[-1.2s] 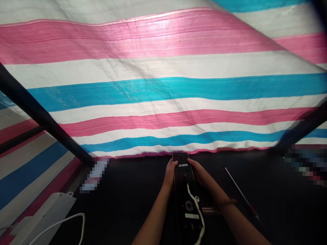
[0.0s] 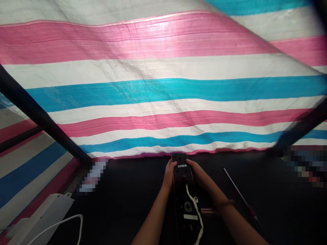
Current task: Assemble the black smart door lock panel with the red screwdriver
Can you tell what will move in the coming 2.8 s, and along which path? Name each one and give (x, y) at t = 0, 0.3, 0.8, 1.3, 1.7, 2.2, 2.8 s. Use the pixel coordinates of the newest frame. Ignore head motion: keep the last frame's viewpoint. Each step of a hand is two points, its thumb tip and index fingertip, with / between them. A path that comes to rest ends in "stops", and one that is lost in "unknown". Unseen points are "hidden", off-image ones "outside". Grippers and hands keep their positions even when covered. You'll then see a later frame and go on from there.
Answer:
right hand: (185, 160)/(179, 160) (185, 160)/(179, 160) (185, 160)/(180, 161) (185, 160)/(180, 160) (185, 162)/(180, 161) (197, 164)/(195, 161) (260, 223)/(261, 216)

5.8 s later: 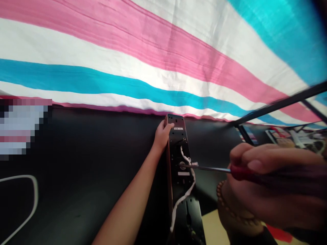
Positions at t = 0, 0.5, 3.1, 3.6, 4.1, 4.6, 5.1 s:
red-handled screwdriver: (235, 171) (248, 139) (226, 131) (226, 132) (221, 136) (252, 115) (247, 108)
left hand: (174, 125)/(173, 126) (172, 122)/(167, 113) (127, 167)/(124, 163) (132, 163)/(129, 151) (178, 127)/(170, 115) (179, 134)/(169, 114) (177, 133)/(171, 115)
right hand: outside/(246, 165) (303, 130)/(317, 119) (246, 133)/(249, 130) (245, 135)/(248, 133) (244, 131)/(246, 126) (314, 91)/(269, 103) (305, 87)/(257, 96)

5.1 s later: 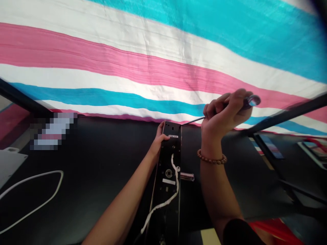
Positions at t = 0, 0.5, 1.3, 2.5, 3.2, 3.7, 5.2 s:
red-handled screwdriver: (215, 114) (204, 104) (195, 102) (193, 99) (191, 100) (196, 99) (190, 103)
right hand: (255, 92)/(224, 102) (224, 89)/(216, 93) (189, 103)/(193, 97) (184, 109)/(185, 106) (184, 106)/(184, 107) (188, 106)/(189, 97) (185, 107)/(184, 99)

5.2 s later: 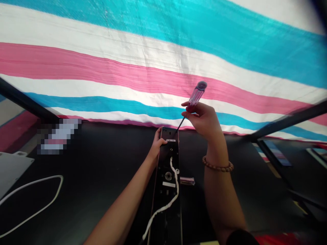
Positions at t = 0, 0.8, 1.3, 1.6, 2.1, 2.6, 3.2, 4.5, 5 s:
red-handled screwdriver: (189, 110) (191, 110) (190, 110) (193, 110) (200, 106) (196, 107) (212, 125) (203, 148) (202, 149)
left hand: (167, 142)/(163, 127) (167, 142)/(163, 127) (166, 142)/(163, 127) (167, 142)/(163, 127) (170, 138)/(166, 128) (168, 135)/(168, 133) (168, 137)/(169, 137) (124, 173)/(125, 168) (94, 187)/(94, 181)
right hand: (183, 114)/(183, 106) (186, 114)/(186, 102) (185, 114)/(186, 111) (187, 114)/(188, 110) (188, 110)/(191, 107) (184, 112)/(188, 109) (203, 123)/(202, 119) (199, 147)/(197, 143) (196, 147)/(194, 145)

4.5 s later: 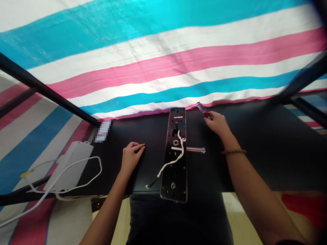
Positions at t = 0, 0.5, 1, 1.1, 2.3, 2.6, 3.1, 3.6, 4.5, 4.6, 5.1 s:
red-handled screwdriver: (209, 118) (208, 120) (207, 121) (207, 121) (202, 125) stops
black lock back plate: (176, 151) (176, 151) (176, 151) (176, 151) (176, 151) (179, 152) (176, 154) (175, 150) (181, 172) (184, 182) (262, 221)
left hand: (144, 147)/(145, 145) (127, 156)/(126, 155) (124, 158)/(123, 155) (124, 158)/(123, 154) (170, 165)/(166, 145) (170, 166)/(166, 145) (165, 160)/(166, 146) (165, 158)/(167, 145) (169, 161)/(167, 145) stops
right hand: (205, 119)/(205, 117) (204, 120)/(202, 119) (203, 122)/(203, 120) (204, 122)/(203, 120) (182, 134)/(181, 126) (175, 129)/(174, 124) (174, 127)/(172, 128) (173, 130)/(170, 130) (168, 177)/(163, 174) (166, 195)/(161, 190) outside

